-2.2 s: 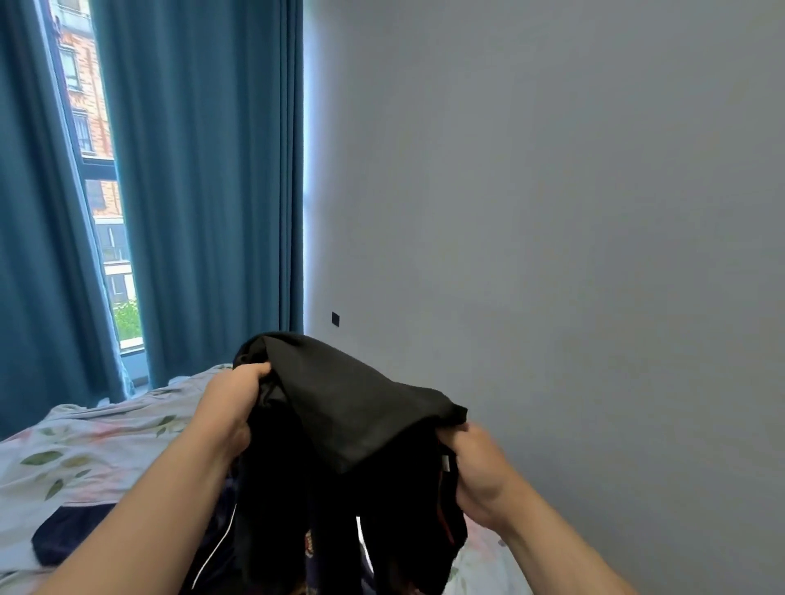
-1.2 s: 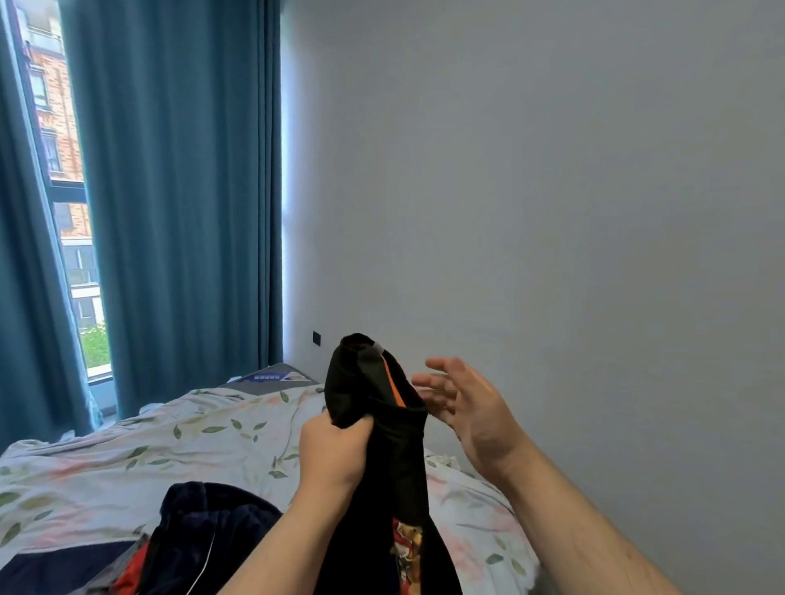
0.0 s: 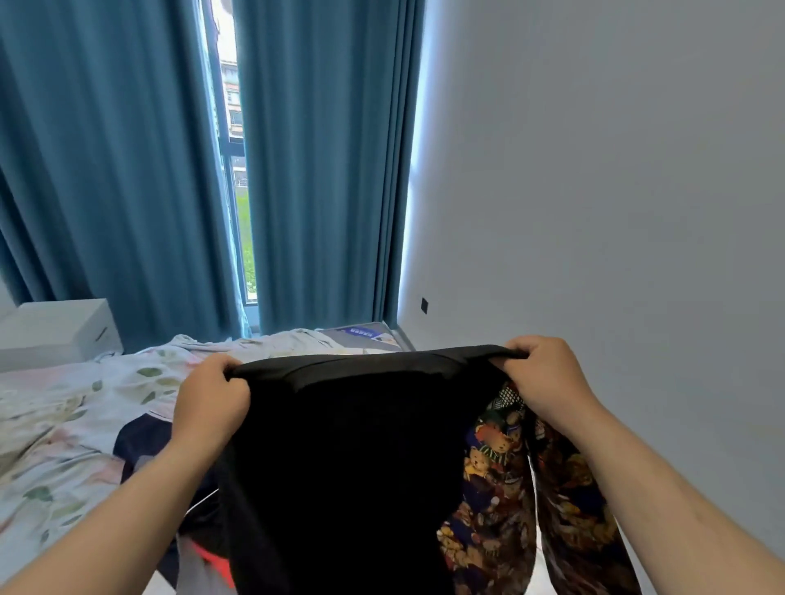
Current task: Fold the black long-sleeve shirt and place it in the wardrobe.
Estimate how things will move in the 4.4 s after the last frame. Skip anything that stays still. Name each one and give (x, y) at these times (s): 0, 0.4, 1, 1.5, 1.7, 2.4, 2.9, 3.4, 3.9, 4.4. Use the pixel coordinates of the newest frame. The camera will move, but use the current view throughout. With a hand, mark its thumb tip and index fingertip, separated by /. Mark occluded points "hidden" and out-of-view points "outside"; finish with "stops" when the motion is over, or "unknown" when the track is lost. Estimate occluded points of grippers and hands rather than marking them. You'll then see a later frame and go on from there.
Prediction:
black long-sleeve shirt with bear print: (374, 478) (376, 459) (492, 430) (518, 459) (471, 454) (371, 398) (330, 452) (311, 448) (309, 440) (294, 427)
left hand: (230, 388)/(250, 374) (275, 333)/(255, 339) (324, 282)/(317, 312) (359, 365)/(354, 392) (324, 384)/(323, 404) (275, 362)/(279, 371) (265, 440)/(268, 446) (244, 422)/(245, 429) (237, 422)/(238, 427) (232, 406)/(229, 410)
right hand: (491, 358)/(492, 368) (518, 343)/(515, 338) (600, 301)/(580, 315) (561, 332)/(566, 352) (514, 348)/(518, 362) (410, 322)/(423, 331) (359, 404)/(364, 410) (334, 389)/(340, 394) (327, 385)/(334, 391) (322, 380)/(329, 384)

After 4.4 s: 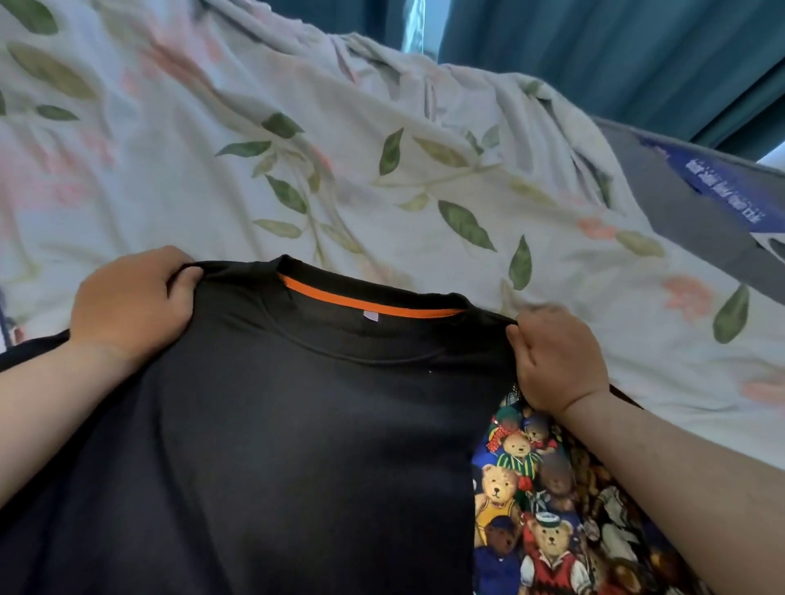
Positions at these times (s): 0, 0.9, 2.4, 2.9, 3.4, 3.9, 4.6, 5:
black long-sleeve shirt with bear print: (337, 460) (385, 506) outside outside outside outside hidden outside
left hand: (191, 267)/(192, 271) (515, 479)/(461, 388) outside outside outside unknown
right hand: (512, 323)/(528, 346) (653, 411)/(651, 396) outside outside outside outside outside outside

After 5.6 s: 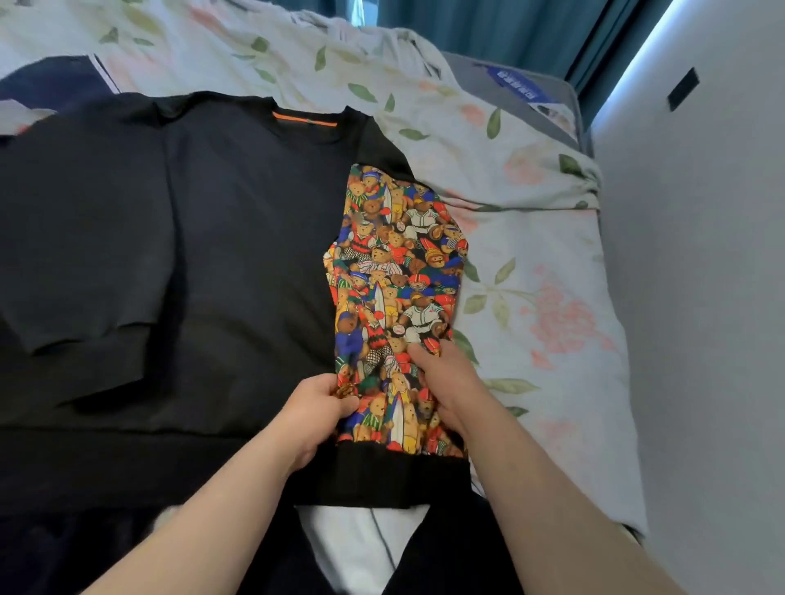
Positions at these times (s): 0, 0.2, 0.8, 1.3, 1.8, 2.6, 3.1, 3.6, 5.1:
black long-sleeve shirt with bear print: (239, 294) (241, 297) (246, 293) (245, 299) (216, 278) (174, 173) (201, 168) (204, 190) (222, 270)
left hand: (354, 402)/(368, 392) (378, 380)/(374, 384) (396, 438)/(387, 400) (394, 462)/(378, 408) (228, 316)/(209, 319) (41, 201)/(28, 213) (106, 129)/(121, 157) (75, 126)/(72, 116) (44, 369)/(27, 339)
right hand: (406, 344)/(409, 345) (416, 353)/(424, 352) (404, 396)/(419, 379) (415, 443)/(425, 396) (353, 330)/(362, 303) (168, 227)/(156, 215) (213, 139)/(217, 152) (200, 105)/(194, 112) (135, 375)/(124, 353)

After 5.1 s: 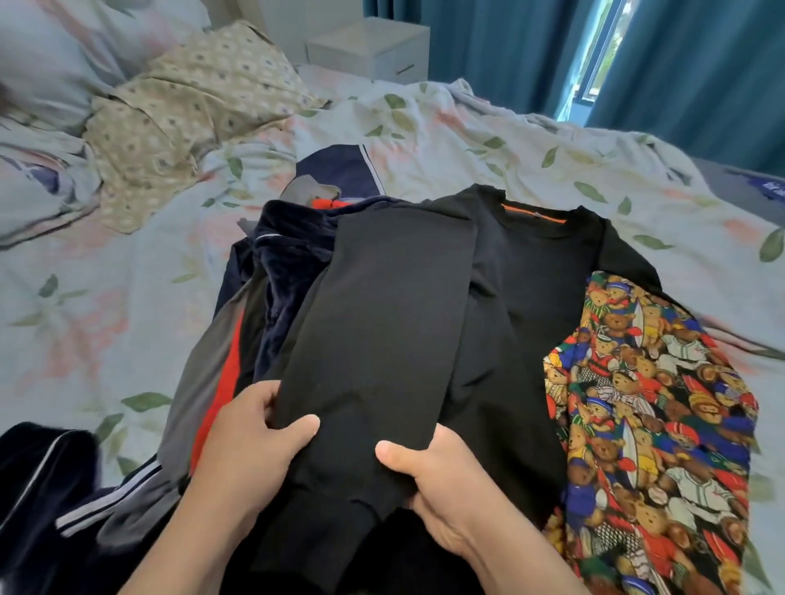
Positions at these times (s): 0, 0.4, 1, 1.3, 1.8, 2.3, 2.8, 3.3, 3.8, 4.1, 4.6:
black long-sleeve shirt with bear print: (485, 374) (477, 382) (496, 394) (507, 393) (532, 411) (592, 430) (588, 451) (598, 468) (641, 572) (633, 511) outside
left hand: (312, 425)/(312, 395) (269, 426)/(266, 421) (359, 428)/(349, 449) (343, 358)/(352, 396) (504, 279)/(491, 268) (730, 448)/(722, 407) (508, 590)/(490, 574) outside outside outside outside
right hand: (374, 455)/(368, 426) (365, 447)/(379, 472) (353, 487)/(350, 469) (391, 509)/(393, 481) (555, 562)/(559, 579) outside outside outside outside outside outside

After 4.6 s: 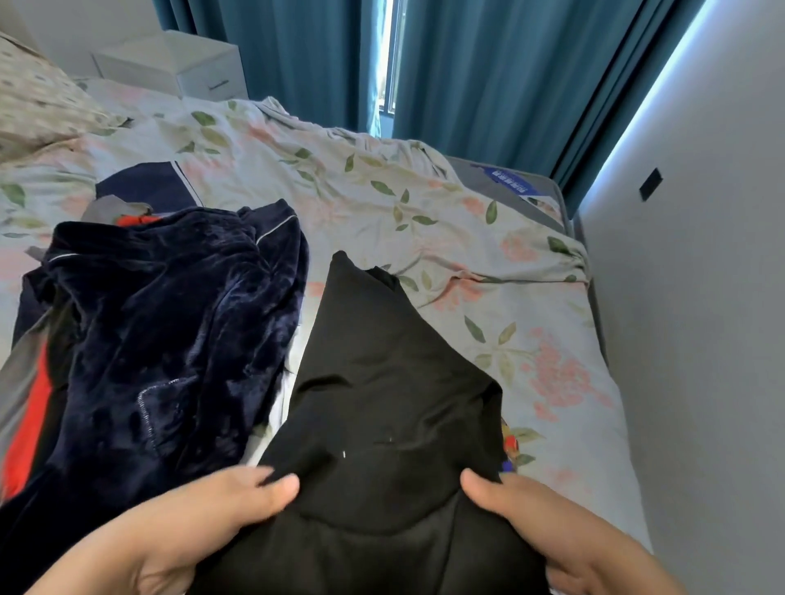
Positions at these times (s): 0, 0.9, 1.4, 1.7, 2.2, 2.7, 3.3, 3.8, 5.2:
black long-sleeve shirt with bear print: (386, 448) (394, 396) (388, 399) (388, 399) (392, 385) (390, 339) (386, 385) (384, 374) (395, 428)
left hand: (305, 490)/(314, 510) (334, 292)/(328, 279) (369, 384)/(358, 349) (356, 378)/(333, 344) (305, 463)/(321, 423) (266, 224)/(281, 210) (332, 291)/(333, 294) (360, 287)/(351, 280) (377, 442)/(370, 414)
right hand: (445, 473)/(433, 494) (455, 304)/(461, 304) (396, 374)/(406, 340) (410, 372)/(417, 349) (483, 492)/(469, 446) (551, 255)/(548, 238) (455, 283)/(455, 281) (356, 445)/(324, 408) (412, 437)/(410, 407)

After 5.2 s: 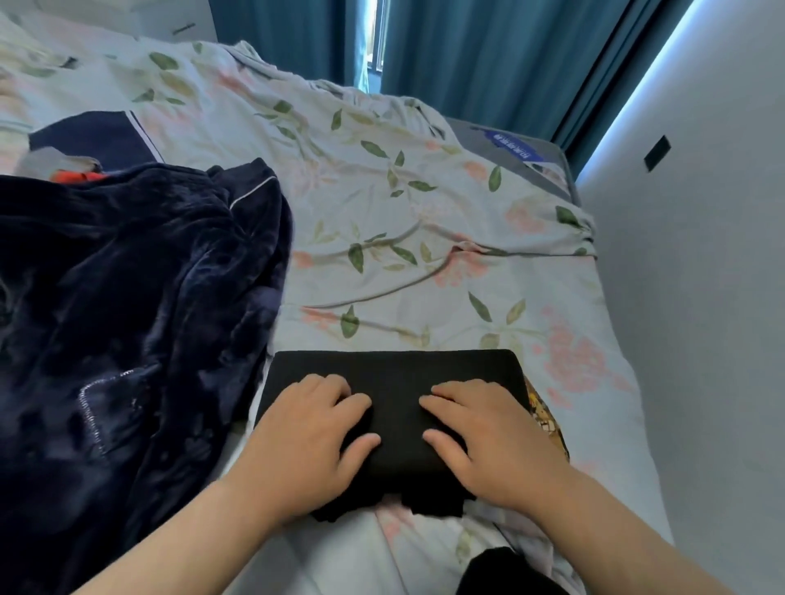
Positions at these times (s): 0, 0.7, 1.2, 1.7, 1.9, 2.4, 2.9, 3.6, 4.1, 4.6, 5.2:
black long-sleeve shirt with bear print: (399, 423) (391, 427) (396, 432) (389, 435) (391, 399) (381, 326) (379, 337) (379, 337) (383, 335) (384, 331) (380, 380)
left hand: (381, 445)/(369, 408) (383, 444)/(368, 369) (351, 421)/(278, 395) (330, 411)/(308, 390) (331, 374)/(309, 361) (329, 295)/(315, 296) (327, 318)/(316, 305) (323, 310)/(305, 309) (325, 311)/(306, 310) (322, 308)/(310, 312) (256, 323)/(248, 325)
right hand: (421, 436)/(416, 400) (401, 431)/(417, 364) (448, 393)/(488, 383) (450, 396)/(467, 386) (451, 363)/(468, 353) (441, 302)/(452, 309) (447, 306)/(456, 318) (446, 305)/(451, 322) (447, 308)/(452, 316) (457, 317)/(451, 319) (473, 359)/(486, 344)

